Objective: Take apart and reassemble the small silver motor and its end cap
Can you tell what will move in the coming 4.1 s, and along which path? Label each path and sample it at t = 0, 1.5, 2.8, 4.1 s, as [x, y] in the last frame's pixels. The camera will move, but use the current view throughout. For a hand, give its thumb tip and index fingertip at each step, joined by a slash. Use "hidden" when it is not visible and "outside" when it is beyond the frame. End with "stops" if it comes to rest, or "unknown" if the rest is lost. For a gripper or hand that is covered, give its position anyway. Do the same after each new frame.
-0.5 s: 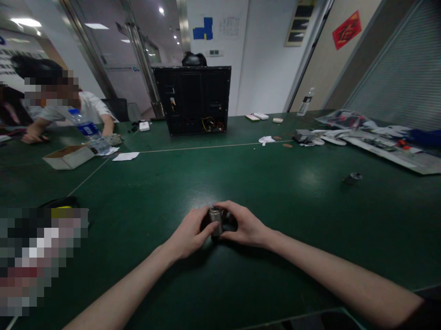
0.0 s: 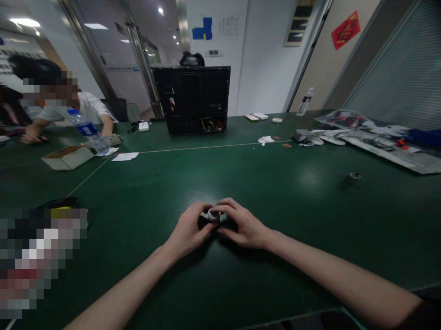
left hand: [214, 224]/[215, 212] [218, 232]/[219, 223] [220, 230]/[224, 220] [218, 221]/[220, 219]
right hand: [222, 232]/[212, 212] [222, 227]/[218, 226] [223, 222]/[217, 220] [219, 241]/[214, 210]

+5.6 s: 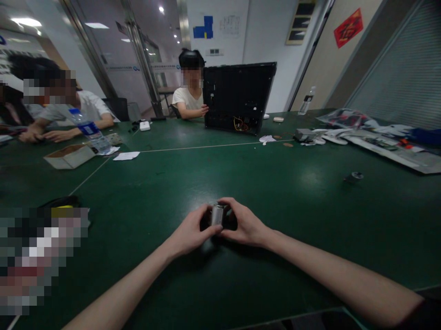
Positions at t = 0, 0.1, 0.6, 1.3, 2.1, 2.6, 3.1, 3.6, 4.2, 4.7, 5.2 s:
tiny metal end cap: hidden hidden hidden hidden hidden hidden hidden hidden [227, 204] [225, 213] [226, 214]
left hand: [222, 226]/[219, 214] [222, 228]/[219, 214] [220, 222]/[222, 221] [213, 217]/[215, 228] [220, 223]/[217, 222] [218, 222]/[219, 224] [219, 227]/[218, 219] [220, 226]/[220, 217] [219, 225]/[217, 219] [219, 226]/[216, 217] [222, 238]/[218, 210]
right hand: [221, 236]/[218, 204] [221, 235]/[218, 204] [220, 238]/[217, 204] [220, 235]/[218, 202] [221, 239]/[216, 205] [222, 236]/[216, 206] [224, 236]/[214, 210] [224, 222]/[221, 217] [229, 207]/[226, 205] [229, 216]/[224, 212] [218, 230]/[216, 217]

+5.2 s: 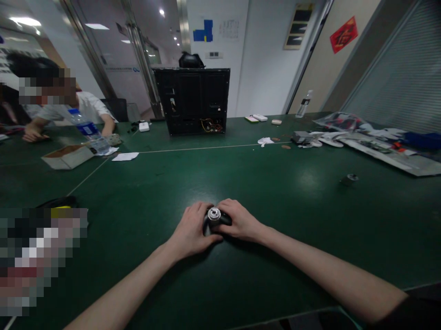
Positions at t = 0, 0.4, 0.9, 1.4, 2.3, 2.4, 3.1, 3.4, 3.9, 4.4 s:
larger silver cylindrical motor: [214, 217] [282, 159] [395, 189] [394, 190] [389, 192] stops
tiny metal end cap: [224, 215] [225, 215] [225, 215] [225, 215] [221, 206] [220, 205] [224, 200] stops
right hand: [216, 231]/[214, 217] [271, 167]/[276, 158] [376, 185]/[388, 186] unknown

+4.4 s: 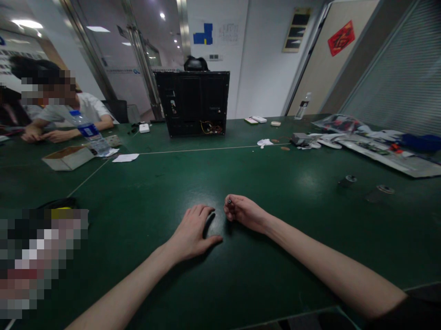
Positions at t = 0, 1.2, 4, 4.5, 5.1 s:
smaller gray cylindrical motor: [349, 181] [349, 181] [349, 181] [327, 175] [306, 170]
right hand: [229, 196]/[228, 205] [228, 207]/[226, 204] [382, 183]/[391, 187] [342, 182]/[349, 171] [303, 174]/[302, 167]

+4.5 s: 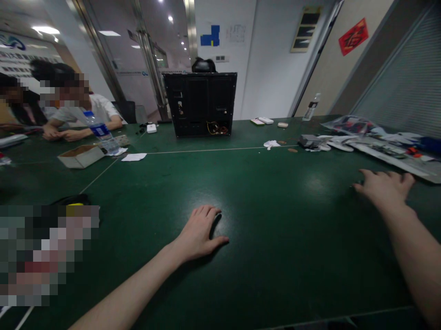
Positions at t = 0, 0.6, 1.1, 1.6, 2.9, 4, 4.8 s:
smaller gray cylindrical motor: [341, 179] [317, 172] [229, 222] [230, 220] [231, 215] [233, 211] [230, 213]
left hand: [230, 240]/[224, 213] [231, 239]/[226, 212] [231, 240]/[227, 215] [231, 240]/[227, 215] [231, 237]/[226, 214] [230, 236]/[227, 213] [227, 225]/[228, 215]
right hand: [355, 185]/[363, 174] [314, 176]/[313, 170] [233, 225]/[218, 214] [232, 231]/[221, 212] [233, 208]/[226, 203] [235, 204]/[227, 203] [231, 212]/[226, 203]

